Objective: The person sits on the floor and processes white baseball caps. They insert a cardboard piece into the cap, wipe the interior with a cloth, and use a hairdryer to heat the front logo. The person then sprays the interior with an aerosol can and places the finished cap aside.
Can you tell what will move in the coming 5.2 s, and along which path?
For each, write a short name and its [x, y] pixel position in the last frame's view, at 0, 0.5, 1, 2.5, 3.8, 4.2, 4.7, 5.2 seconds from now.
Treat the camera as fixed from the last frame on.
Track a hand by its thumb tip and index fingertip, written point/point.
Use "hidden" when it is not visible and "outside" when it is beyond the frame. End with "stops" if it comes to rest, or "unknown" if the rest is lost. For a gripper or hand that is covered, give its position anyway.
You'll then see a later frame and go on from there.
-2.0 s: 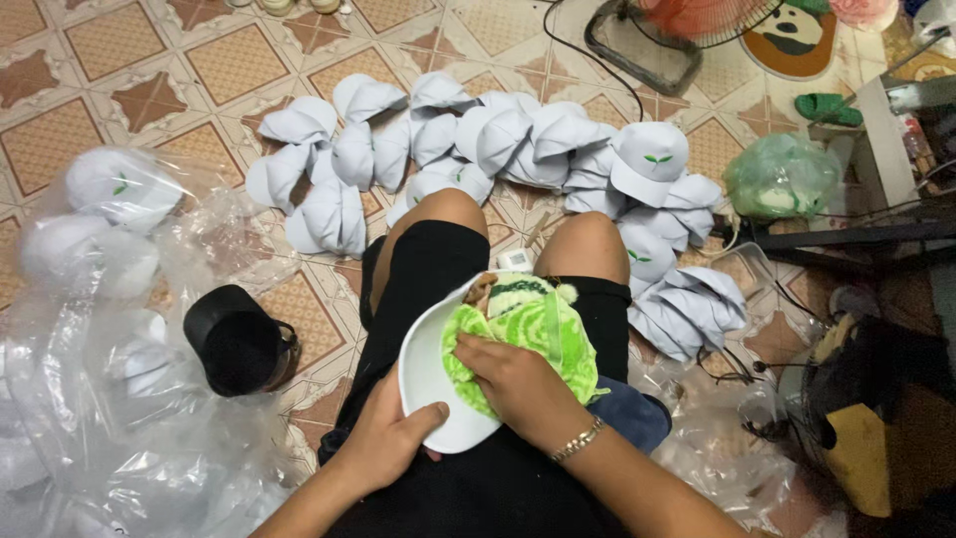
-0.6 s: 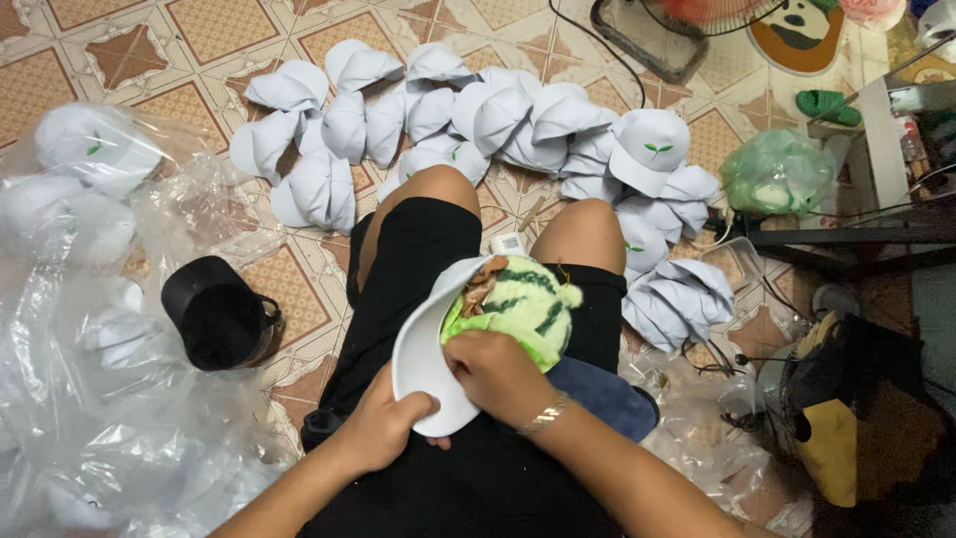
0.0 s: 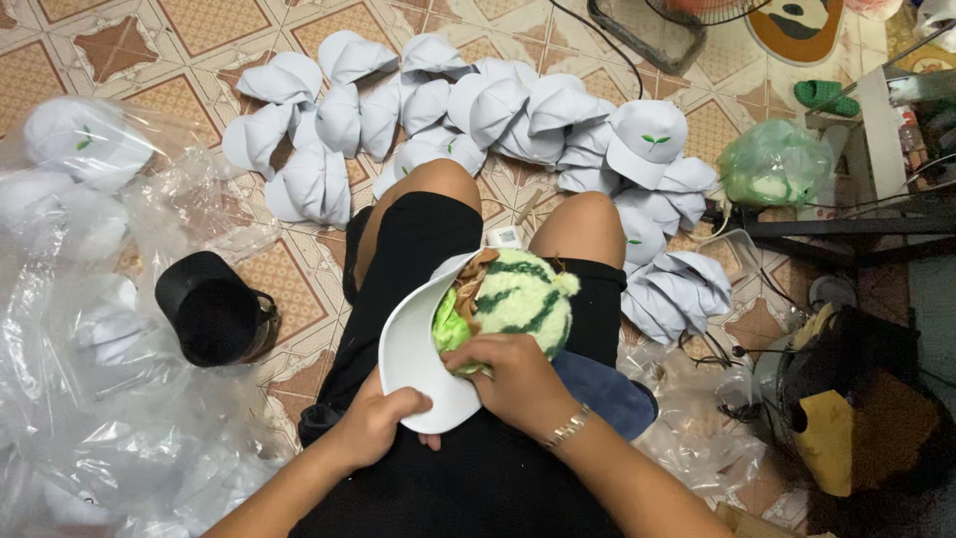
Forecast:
white cap with green sprout logo: [418, 351] [419, 341] [433, 347] [451, 355] [505, 303] [472, 310] [444, 305] [492, 324]
watermelon plush toy: [518, 302] [513, 305] [519, 302] [532, 294] hidden [538, 314] [512, 333] [475, 332]
lime green cloth: [451, 329] [464, 350] [475, 348] hidden hidden [485, 409] hidden hidden
navy blue fabric pad: [612, 396] [547, 395] [685, 374] [459, 339] hidden [498, 328] [476, 301] [496, 281]
left hand: [421, 397]/[441, 377] [430, 360]/[429, 339] [421, 351]/[438, 289] [433, 359]/[455, 283] [521, 419]/[501, 372] [458, 377]/[445, 344] [428, 378]/[416, 301] [474, 404]/[453, 391]
right hand: [468, 373]/[450, 365] [558, 392]/[592, 336] [665, 384]/[694, 314] [462, 362]/[468, 297] [527, 336]/[545, 319] [497, 376]/[507, 333] [433, 360]/[439, 356] [507, 373]/[515, 368]

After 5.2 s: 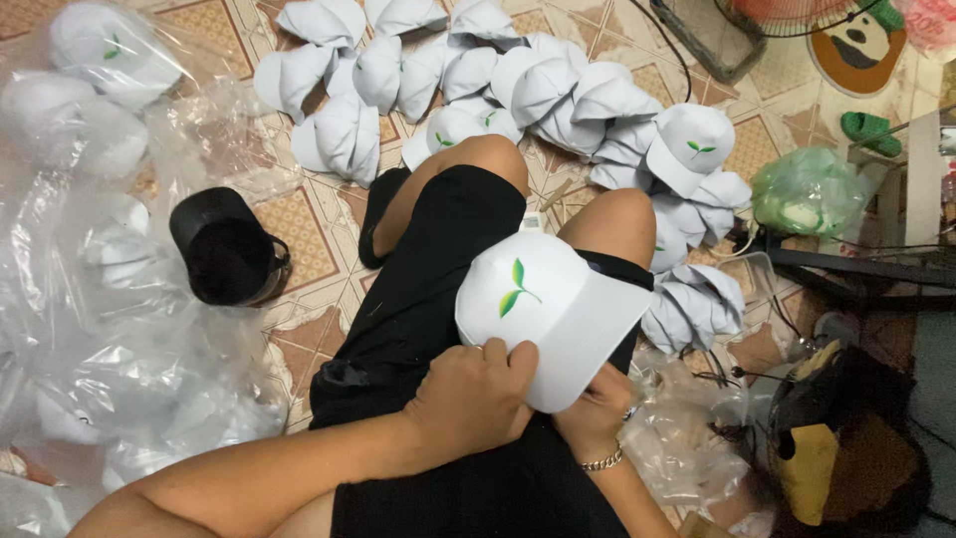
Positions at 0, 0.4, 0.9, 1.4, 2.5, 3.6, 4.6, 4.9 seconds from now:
white cap with green sprout logo: [545, 314] [519, 301] [550, 333] [582, 209] [560, 6] outside [571, 23] [569, 20]
watermelon plush toy: [529, 319] [499, 312] [461, 304] [503, 168] outside hidden outside outside
navy blue fabric pad: [558, 270] [579, 257] hidden hidden [622, 32] [639, 7] hidden hidden
white hairdryer-style steamer: [532, 223] [532, 223] [532, 223] hidden [539, 221] [860, 48] [683, 55] [682, 49]
left hand: [519, 392]/[502, 376] [498, 382]/[488, 377] [493, 343]/[482, 349] [520, 351]/[532, 247] [522, 40]/[539, 18] outside [537, 70]/[562, 58] [538, 76]/[559, 57]
right hand: [547, 364]/[555, 360] [499, 327]/[509, 297] [647, 361]/[592, 346] [632, 250]/[610, 220] [533, 260]/[543, 256] [754, 111]/[744, 116] [624, 131]/[644, 123] [617, 128]/[629, 134]

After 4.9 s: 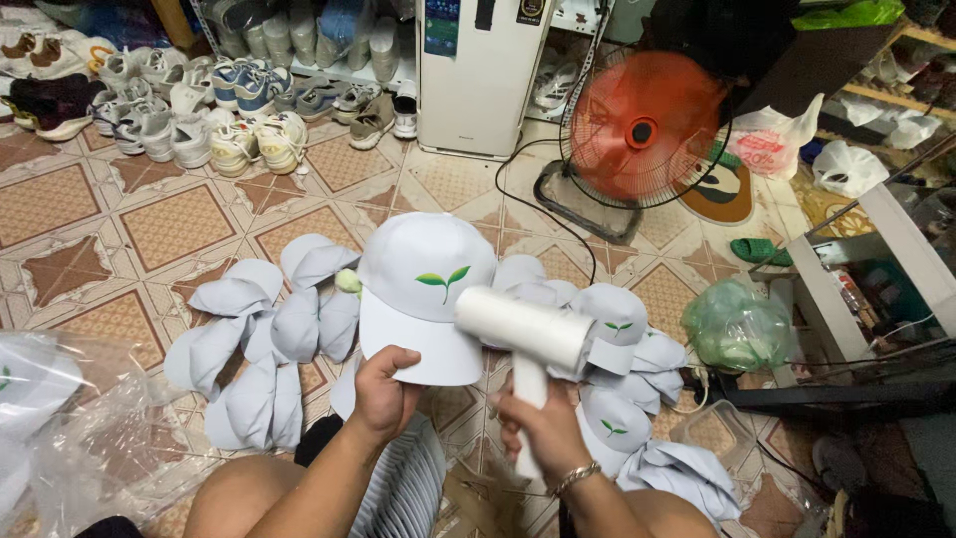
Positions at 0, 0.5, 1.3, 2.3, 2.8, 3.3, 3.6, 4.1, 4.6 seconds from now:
white cap with green sprout logo: [426, 294] [426, 300] [429, 300] [433, 316] [445, 326] [445, 326] [441, 317] [426, 303] [439, 319]
watermelon plush toy: [348, 279] [350, 284] [355, 285] [367, 291] [379, 298] [379, 297] [373, 293] [352, 283] [374, 284]
white hairdryer-style steamer: [526, 335] [536, 328] [549, 324] [536, 346] [575, 323] [579, 317] [574, 313] [537, 343] [574, 322]
left hand: [407, 355]/[427, 324] [404, 357]/[423, 324] [404, 359]/[423, 322] [415, 369]/[434, 336] [417, 375]/[439, 347] [416, 375]/[436, 340] [407, 372]/[433, 337] [402, 362]/[426, 335] [414, 378]/[435, 358]
right hand: [501, 389]/[516, 387] [500, 393]/[512, 392] [505, 393]/[517, 394] [519, 394]/[547, 358] [544, 392]/[569, 376] [548, 387]/[568, 372] [542, 384]/[561, 374] [522, 405]/[537, 392] [544, 390]/[562, 366]

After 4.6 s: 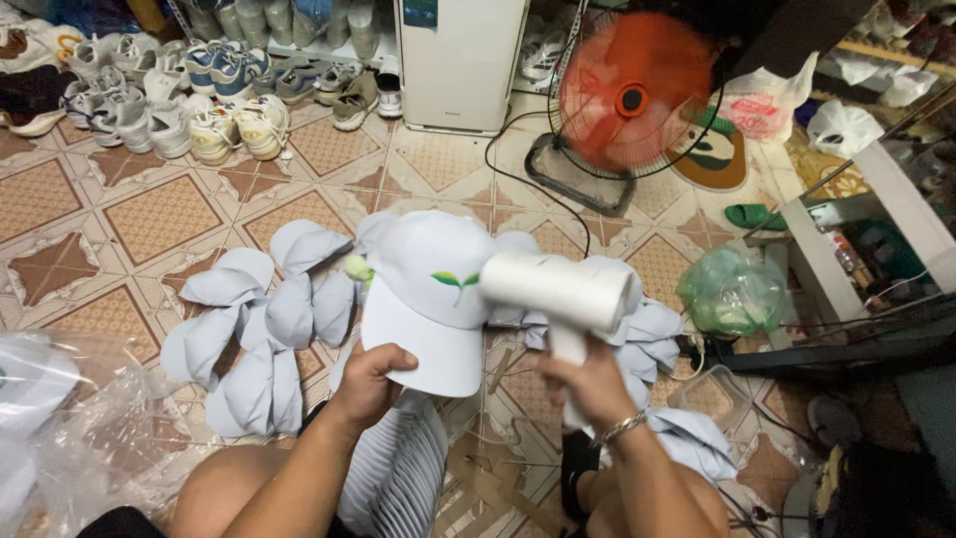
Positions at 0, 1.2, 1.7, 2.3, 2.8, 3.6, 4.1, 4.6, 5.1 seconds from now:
white cap with green sprout logo: [426, 299] [432, 310] [429, 306] [427, 292] [431, 320] [436, 313] [418, 305] [436, 307] [416, 302]
watermelon plush toy: [357, 267] [363, 275] [366, 271] [384, 278] [394, 284] [386, 284] [379, 282] [377, 282] [370, 279]
white hairdryer-style steamer: [560, 294] [562, 287] [559, 311] [500, 318] [518, 310] [534, 303] [500, 322] [527, 291] [508, 316]
left hand: [404, 359]/[424, 339] [405, 367]/[423, 349] [412, 369]/[428, 353] [416, 326]/[426, 307] [418, 335]/[433, 327] [413, 335]/[431, 336] [409, 331]/[424, 334] [423, 343]/[432, 342] [404, 333]/[420, 332]
right hand: [534, 365]/[552, 339] [542, 358]/[555, 343] [549, 370]/[564, 349] [500, 374]/[509, 339] [525, 374]/[524, 341] [530, 375]/[540, 355] [514, 384]/[522, 335] [518, 371]/[532, 342] [515, 380]/[523, 353]

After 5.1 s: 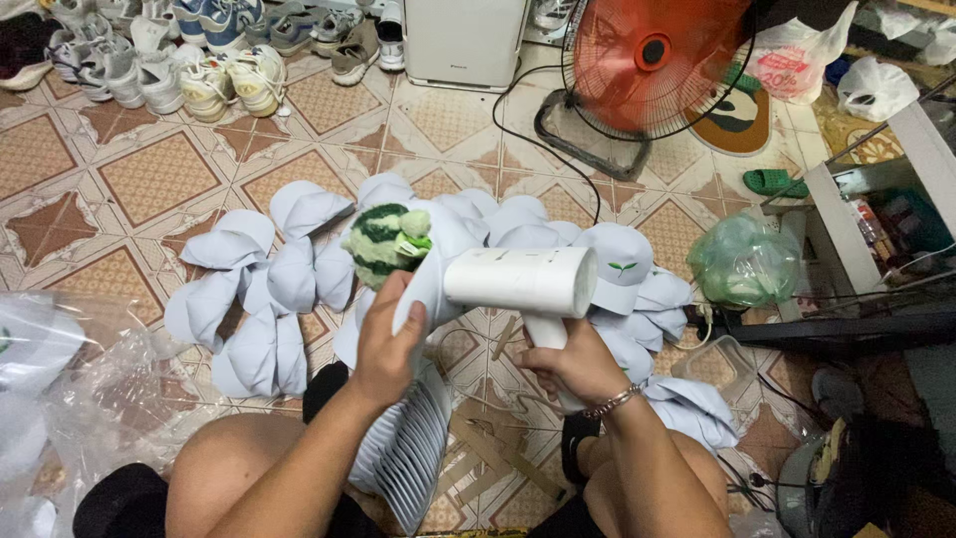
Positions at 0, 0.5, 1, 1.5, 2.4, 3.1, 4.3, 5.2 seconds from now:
white cap with green sprout logo: [433, 269] [440, 277] [436, 276] [437, 279] [428, 295] [422, 272] [469, 304] [457, 247]
watermelon plush toy: [385, 244] [393, 230] [395, 230] [397, 225] [393, 239] [350, 249] [430, 224] hidden
navy blue fabric pad: hidden hidden hidden hidden hidden [471, 316] hidden [501, 298]
white hairdryer-style steamer: [526, 284] [562, 257] [558, 266] [571, 265] [563, 262] [650, 253] [694, 247] [677, 243]
left hand: [421, 301]/[436, 300] [396, 295]/[421, 279] [388, 290]/[409, 268] [381, 298]/[407, 279] [382, 278]/[413, 276] [358, 279]/[390, 258] [376, 313]/[430, 274] [381, 272]/[431, 254]
right hand: [531, 350]/[539, 322] [546, 338]/[557, 329] [558, 340]/[563, 322] [570, 348]/[574, 325] [560, 317]/[576, 298] [625, 336]/[625, 327] [613, 301]/[621, 293] [618, 271]/[610, 286]

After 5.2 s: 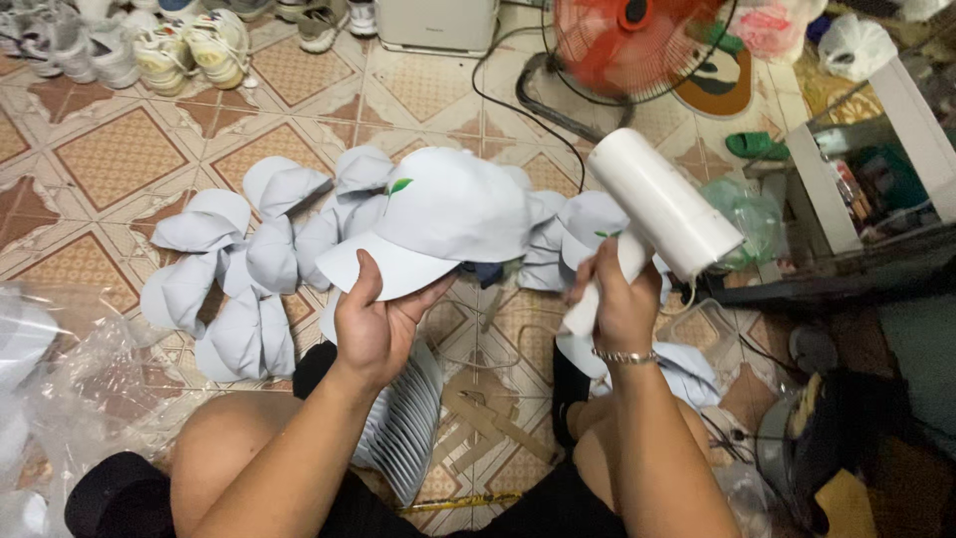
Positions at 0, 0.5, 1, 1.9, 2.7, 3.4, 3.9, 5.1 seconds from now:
white cap with green sprout logo: [436, 221] [398, 226] [395, 229] [391, 225] [389, 221] [386, 230] stops
navy blue fabric pad: [484, 272] [467, 270] [473, 264] hidden [461, 260] [465, 268] [467, 273] hidden
white hairdryer-style steamer: [660, 209] [537, 252] [545, 246] [532, 256] [538, 242] [512, 268] [529, 254] [521, 268]
left hand: [358, 250]/[409, 230] [346, 259]/[396, 232] [356, 262]/[403, 237] [369, 285]/[392, 249] [371, 308]/[386, 252] [408, 320]/[411, 327] [413, 325]/[414, 332] [413, 332]/[414, 336]
right hand: [601, 240]/[594, 255] [509, 303]/[529, 279] [508, 304]/[528, 289] [510, 308]/[527, 296] [505, 302]/[531, 292] [501, 328]/[514, 301] stops

